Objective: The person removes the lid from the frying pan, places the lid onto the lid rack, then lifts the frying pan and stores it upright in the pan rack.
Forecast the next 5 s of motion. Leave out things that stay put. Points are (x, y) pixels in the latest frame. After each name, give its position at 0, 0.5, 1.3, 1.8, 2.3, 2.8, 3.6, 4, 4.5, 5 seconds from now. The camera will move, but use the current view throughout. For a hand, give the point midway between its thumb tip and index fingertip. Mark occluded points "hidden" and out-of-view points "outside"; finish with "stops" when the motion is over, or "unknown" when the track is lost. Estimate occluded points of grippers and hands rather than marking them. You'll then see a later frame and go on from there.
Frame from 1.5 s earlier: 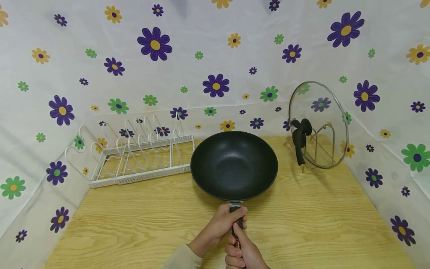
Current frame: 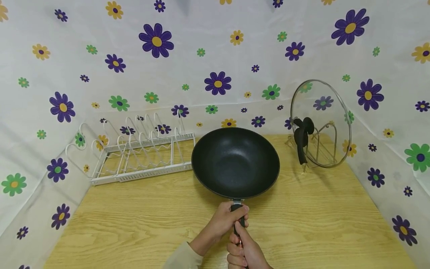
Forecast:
black frying pan: (236, 164) (238, 156) (231, 140) (223, 126) (209, 112) (189, 102) (173, 96) (168, 94) (161, 88) (150, 87)
left hand: (239, 207) (242, 203) (238, 190) (232, 182) (221, 173) (205, 164) (190, 159) (182, 158) (171, 155) (159, 156)
right hand: (230, 226) (228, 227) (225, 221) (218, 214) (207, 207) (194, 198) (180, 190) (172, 187) (163, 183) (153, 183)

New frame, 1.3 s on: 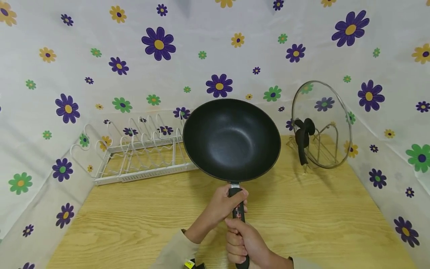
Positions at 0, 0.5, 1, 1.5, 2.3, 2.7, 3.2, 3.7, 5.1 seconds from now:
black frying pan: (232, 141) (224, 127) (210, 113) (190, 103) (175, 97) (170, 96) (163, 89) (152, 89) (133, 88)
left hand: (239, 191) (233, 182) (222, 173) (206, 164) (191, 159) (184, 159) (172, 156) (160, 156) (136, 155)
right hand: (225, 221) (218, 214) (208, 206) (195, 197) (181, 189) (173, 186) (164, 182) (155, 183) (138, 179)

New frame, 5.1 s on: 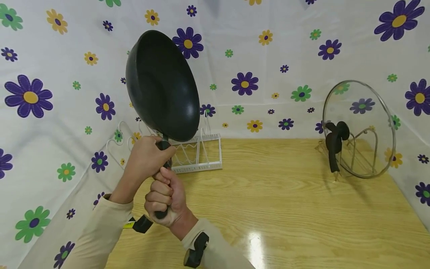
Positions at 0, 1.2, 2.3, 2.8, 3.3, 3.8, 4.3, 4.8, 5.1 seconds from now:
black frying pan: (163, 88) (176, 95) (180, 97) (183, 99) (185, 101) (187, 103) (190, 104) (191, 108) (191, 110)
left hand: (163, 152) (171, 151) (175, 151) (179, 148) (182, 149) (183, 151) (184, 153) (188, 154) (188, 156)
right hand: (164, 175) (174, 171) (177, 170) (180, 169) (184, 169) (186, 170) (189, 171) (193, 173) (192, 175)

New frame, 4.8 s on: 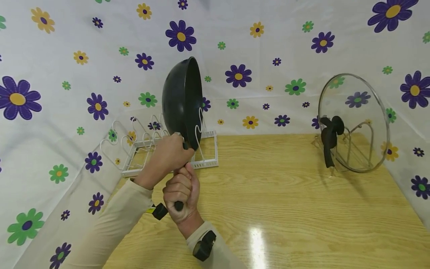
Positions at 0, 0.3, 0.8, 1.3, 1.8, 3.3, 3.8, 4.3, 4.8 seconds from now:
black frying pan: (183, 105) (183, 107) (183, 109) (183, 111) (182, 113) (184, 115) (185, 117) (185, 119) (185, 120)
left hand: (181, 152) (181, 154) (182, 155) (184, 157) (186, 158) (188, 160) (189, 161) stops
right hand: (186, 171) (186, 172) (187, 175) (188, 177) (189, 178) (191, 181) stops

